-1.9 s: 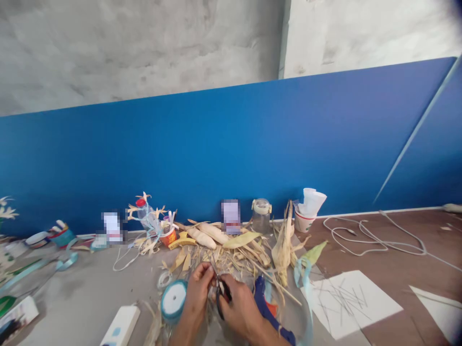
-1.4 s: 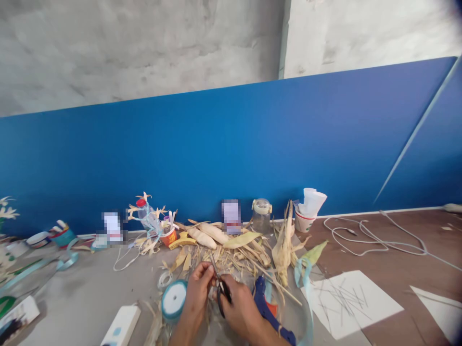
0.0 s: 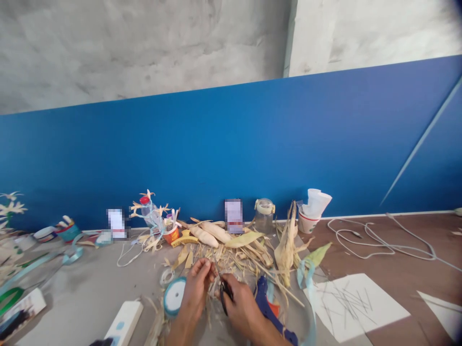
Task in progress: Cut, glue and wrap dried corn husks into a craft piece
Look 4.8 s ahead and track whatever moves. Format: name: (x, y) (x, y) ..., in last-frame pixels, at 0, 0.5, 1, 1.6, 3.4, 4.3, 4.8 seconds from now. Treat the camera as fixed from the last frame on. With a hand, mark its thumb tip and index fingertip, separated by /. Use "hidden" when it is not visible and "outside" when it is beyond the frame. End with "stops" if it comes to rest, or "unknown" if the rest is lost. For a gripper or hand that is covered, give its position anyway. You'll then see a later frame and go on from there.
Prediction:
black-handled scissors: (222, 285) (222, 285) (219, 291) (219, 293) stops
thin corn husk strip: (214, 269) (209, 267) (200, 262) (199, 263) hidden (199, 263) (198, 260)
left hand: (212, 261)/(211, 266) (207, 258)/(205, 264) (198, 255)/(197, 264) (199, 256)/(199, 269) unknown
right hand: (223, 293)/(216, 280) (224, 295)/(216, 283) (223, 303)/(214, 293) (223, 304)/(216, 293) (223, 308)/(216, 298) stops

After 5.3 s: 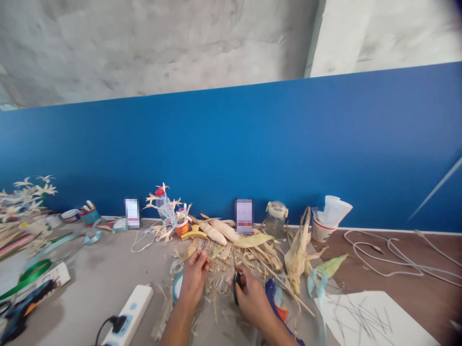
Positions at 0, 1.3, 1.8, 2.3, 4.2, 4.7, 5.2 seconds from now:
black-handled scissors: (235, 275) (242, 261) stops
thin corn husk strip: (206, 254) (225, 262) (224, 263) (225, 261) (234, 264) (233, 262) (234, 260)
left hand: (209, 251)/(206, 258) (226, 261)/(223, 262) (224, 260)/(221, 261) (225, 262)/(222, 263) (234, 266)/(229, 270) (232, 264)/(228, 267) (233, 265)/(231, 261)
right hand: (233, 281)/(233, 271) (243, 269)/(243, 265) (239, 291)/(234, 293) (234, 313)/(229, 310) (243, 265)/(238, 243) (241, 254)/(243, 240) (241, 257)/(243, 243)

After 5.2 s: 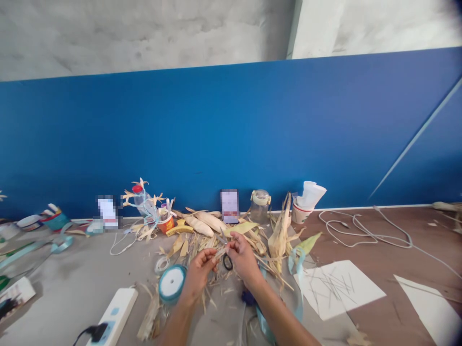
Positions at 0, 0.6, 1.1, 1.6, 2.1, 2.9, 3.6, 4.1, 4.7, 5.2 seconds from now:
black-handled scissors: (229, 250) (229, 250) (228, 250) (228, 249) (227, 248) (227, 251) (222, 260) (223, 262) (225, 263) (226, 265)
thin corn husk strip: (220, 252) (220, 253) (209, 253) (206, 253) (204, 252) (202, 250) (202, 248) (206, 253) stops
left hand: (219, 256)/(218, 252) (217, 257)/(216, 260) (210, 252)/(208, 254) (206, 251)/(204, 252) (205, 251)/(202, 250) (202, 250)/(201, 250) (201, 250)/(200, 250) (206, 251)/(204, 256) (209, 256)/(207, 259) (208, 258)/(206, 259)
right hand: (227, 248)/(229, 234) (228, 246)/(229, 229) (230, 259)/(228, 252) (230, 262)/(230, 257) (231, 258)/(232, 248) (236, 258)/(232, 252) (219, 271)/(216, 259) (222, 272)/(218, 269) (226, 274)/(224, 274) (229, 275)/(227, 277)

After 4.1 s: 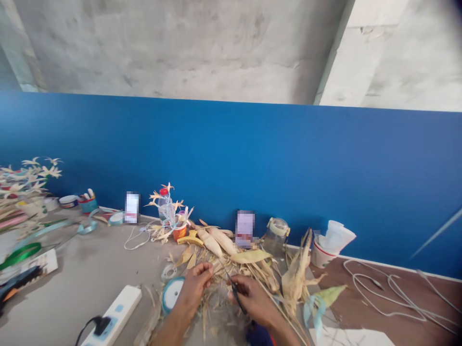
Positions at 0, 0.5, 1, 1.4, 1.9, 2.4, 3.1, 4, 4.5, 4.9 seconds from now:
black-handled scissors: (233, 285) (235, 287) (236, 290) (237, 294) (239, 297) (240, 286) (222, 291) (222, 290) (224, 290) (229, 288)
left hand: (217, 268)/(213, 273) (218, 274)/(215, 277) (217, 276)/(215, 277) (214, 281)/(214, 281) (214, 282)/(214, 283) (214, 268)/(211, 273) (216, 266)/(214, 271) unknown
right hand: (230, 297)/(225, 292) (234, 301)/(232, 299) (236, 303)/(234, 304) (241, 311)/(236, 310) (245, 315)/(239, 314) (234, 291)/(231, 288) (215, 297)/(212, 290) (217, 298)/(213, 285) (219, 295)/(216, 281) (222, 290)/(219, 277)

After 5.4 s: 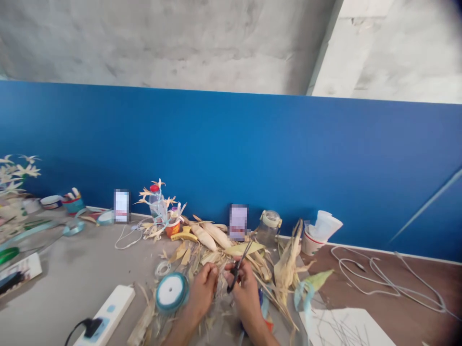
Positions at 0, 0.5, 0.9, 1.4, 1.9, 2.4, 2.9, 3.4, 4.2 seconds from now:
black-handled scissors: (238, 265) (239, 265) (239, 266) (237, 267) (238, 266) (254, 255) (256, 256) (239, 266) (241, 266)
thin corn husk strip: (222, 268) (224, 269) (225, 268) (223, 270) (224, 267) (247, 261) (249, 261) (231, 271) (227, 271)
left hand: (221, 265)/(218, 279) (221, 266)/(219, 279) (223, 267)/(220, 280) (220, 267)/(218, 277) (214, 270)/(213, 268) (230, 307)/(231, 306) outside (219, 272)/(224, 275) (222, 268)/(218, 278)
right hand: (227, 272)/(233, 259) (230, 269)/(236, 257) (229, 268)/(235, 257) (230, 268)/(234, 258) (232, 266)/(235, 257) (246, 256)/(251, 248) (248, 256)/(253, 247) (233, 268)/(236, 256) (232, 269)/(235, 255)

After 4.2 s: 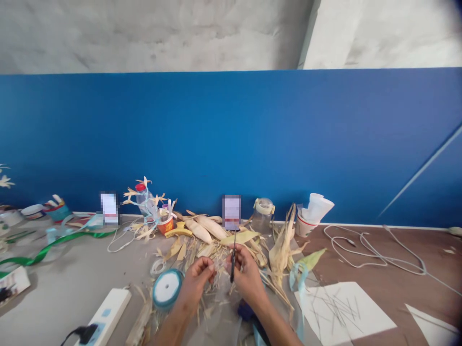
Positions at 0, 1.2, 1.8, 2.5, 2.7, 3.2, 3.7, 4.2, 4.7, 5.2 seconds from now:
black-handled scissors: (234, 258) (220, 264) (221, 270) (221, 265) (219, 265) (213, 271) (215, 271) (219, 262) (227, 255) (228, 253)
thin corn husk strip: (221, 264) (207, 260) (207, 263) (205, 258) (205, 258) (204, 262) (203, 262) (204, 260) (218, 263) (221, 268)
left hand: (215, 262)/(212, 271) (206, 257)/(203, 262) (207, 259)/(204, 265) (204, 257)/(201, 262) (201, 255)/(198, 257) (201, 256)/(198, 259) (201, 256)/(198, 258) (200, 255)/(196, 256) (215, 263)/(211, 264) (221, 269)/(219, 274)
right hand: (226, 261)/(228, 247) (228, 280)/(220, 274) (229, 284)/(227, 285) (231, 280)/(222, 280) (223, 282)/(216, 271) (221, 288)/(215, 284) (224, 285)/(215, 283) (220, 276)/(213, 260) (221, 265)/(221, 246) (228, 266)/(223, 246)

